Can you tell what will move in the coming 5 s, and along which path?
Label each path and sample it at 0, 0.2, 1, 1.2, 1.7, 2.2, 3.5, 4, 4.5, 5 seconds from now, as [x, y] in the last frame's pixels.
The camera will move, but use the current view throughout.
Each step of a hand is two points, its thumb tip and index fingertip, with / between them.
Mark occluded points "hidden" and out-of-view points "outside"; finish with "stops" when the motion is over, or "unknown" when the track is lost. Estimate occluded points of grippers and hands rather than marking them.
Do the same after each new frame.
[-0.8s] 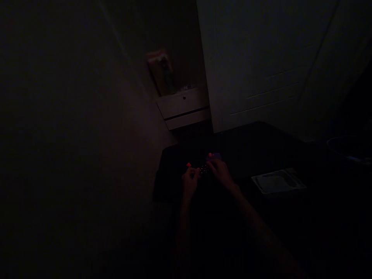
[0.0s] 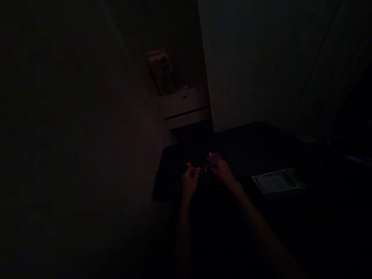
right hand: [211, 167]/[208, 169] [210, 166]/[207, 167] [201, 168]/[198, 168] [201, 168]/[199, 169] [202, 168]/[200, 169] [203, 168]/[204, 169] [211, 159]/[211, 163] stops

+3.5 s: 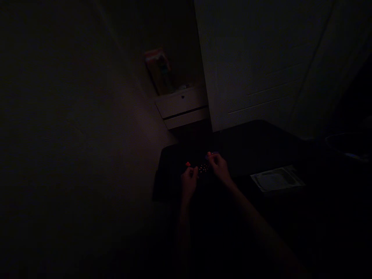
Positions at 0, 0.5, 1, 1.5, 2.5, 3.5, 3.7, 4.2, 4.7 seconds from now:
right hand: [209, 155]/[209, 159] [206, 155]/[208, 160] [206, 157]/[207, 160] [206, 155]/[208, 161] [203, 157]/[206, 160] [202, 159]/[204, 161] [201, 160]/[204, 161] [203, 156]/[204, 159] [204, 160]/[202, 158]

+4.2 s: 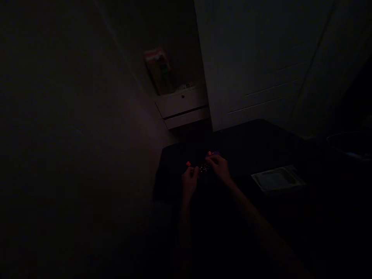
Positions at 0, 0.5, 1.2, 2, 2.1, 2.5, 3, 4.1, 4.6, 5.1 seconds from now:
right hand: [206, 157]/[206, 160] [206, 161]/[204, 159] [206, 162]/[203, 160] [207, 162]/[203, 160] [207, 161]/[204, 160] [202, 165]/[200, 165] [200, 168]/[199, 170] [203, 168]/[203, 168] [203, 166]/[204, 166] [208, 159]/[208, 160]

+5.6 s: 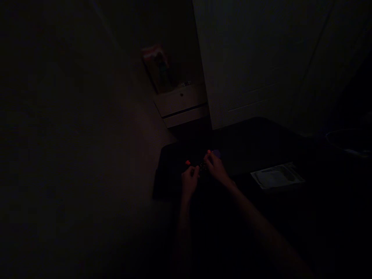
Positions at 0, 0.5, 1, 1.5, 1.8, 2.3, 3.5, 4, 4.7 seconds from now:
right hand: [205, 156]/[204, 159] [206, 155]/[206, 159] [200, 167]/[198, 167] [200, 168]/[196, 168] [199, 169]/[198, 169] [199, 167]/[198, 168] [202, 164]/[202, 165] stops

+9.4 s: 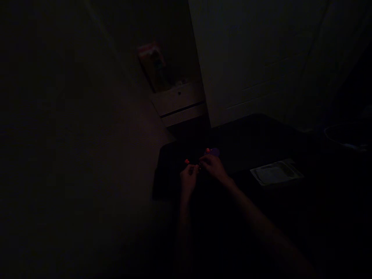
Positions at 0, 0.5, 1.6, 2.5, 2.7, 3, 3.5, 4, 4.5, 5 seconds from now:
right hand: [201, 162]/[198, 161] [195, 166]/[194, 166] [208, 151]/[206, 155] [205, 153]/[206, 157] [206, 152]/[205, 157] [205, 152]/[205, 157] [204, 155]/[205, 159] [203, 158]/[205, 159] stops

